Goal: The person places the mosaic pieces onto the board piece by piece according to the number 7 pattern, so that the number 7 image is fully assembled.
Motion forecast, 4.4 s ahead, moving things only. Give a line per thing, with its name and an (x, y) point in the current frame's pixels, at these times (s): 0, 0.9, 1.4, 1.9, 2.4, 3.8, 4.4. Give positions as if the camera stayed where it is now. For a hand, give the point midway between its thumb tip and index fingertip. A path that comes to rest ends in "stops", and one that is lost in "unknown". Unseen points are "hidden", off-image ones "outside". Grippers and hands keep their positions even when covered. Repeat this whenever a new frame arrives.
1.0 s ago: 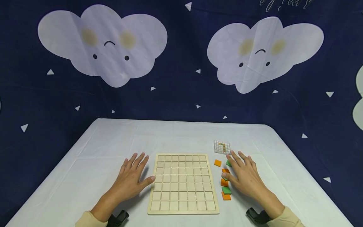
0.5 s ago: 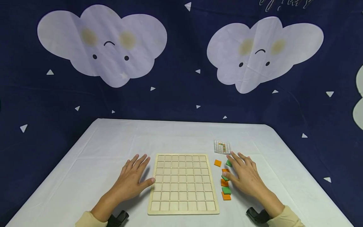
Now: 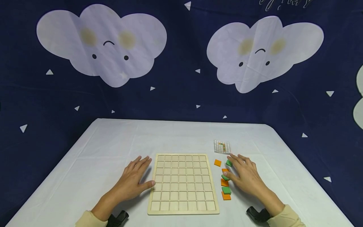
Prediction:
orange square tile: (225, 171) (225, 171) (225, 171) (225, 171) (225, 171) (221, 169) (213, 166)
left hand: (153, 171) (154, 174) (155, 176) (154, 178) (155, 179) (157, 179) (160, 180)
right hand: (227, 165) (226, 168) (226, 169) (227, 170) (227, 171) (222, 171) (214, 169)

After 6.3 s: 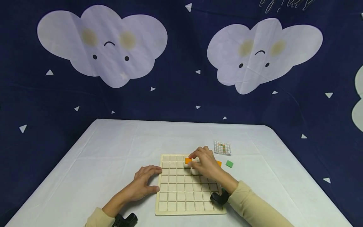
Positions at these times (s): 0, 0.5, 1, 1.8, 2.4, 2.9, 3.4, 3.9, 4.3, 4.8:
orange square tile: (188, 161) (185, 160) (181, 161) (180, 163) stops
right hand: (189, 162) (186, 161) (183, 161) (181, 163) (181, 164) (180, 165) (180, 166) (180, 165) (184, 164) (193, 163)

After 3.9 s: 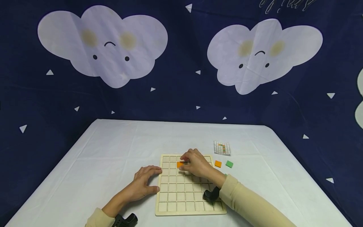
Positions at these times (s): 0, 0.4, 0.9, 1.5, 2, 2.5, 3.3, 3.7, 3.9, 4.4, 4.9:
right hand: (180, 165) (184, 164) (194, 164) (206, 165) (217, 164) (224, 163) (231, 164) stops

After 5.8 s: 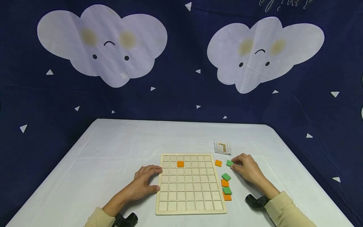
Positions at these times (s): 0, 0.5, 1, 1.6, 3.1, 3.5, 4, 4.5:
green square tile: (230, 163) (226, 162) (220, 163) (212, 163) (195, 162) (192, 162) (190, 161) (189, 162)
right hand: (233, 164) (229, 163) (222, 164) (214, 165) (197, 163) (194, 163) (191, 162) (190, 162)

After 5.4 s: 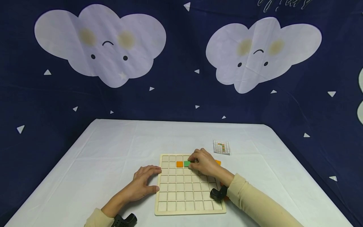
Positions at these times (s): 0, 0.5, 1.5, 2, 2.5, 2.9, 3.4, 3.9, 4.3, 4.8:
right hand: (189, 165) (188, 166) (189, 164) (194, 159) (203, 158) (209, 159) (214, 160) (218, 161) (219, 162) (220, 164)

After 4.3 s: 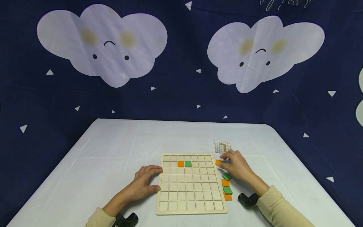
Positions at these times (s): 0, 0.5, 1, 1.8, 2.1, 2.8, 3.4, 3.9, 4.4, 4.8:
orange square tile: (218, 163) (218, 163) (218, 163) (219, 163) (219, 163) (216, 161) (209, 161) (204, 161) (200, 162) (198, 161)
right hand: (220, 162) (221, 164) (221, 164) (222, 163) (222, 163) (219, 161) (212, 162) (206, 162) (202, 163) (200, 163)

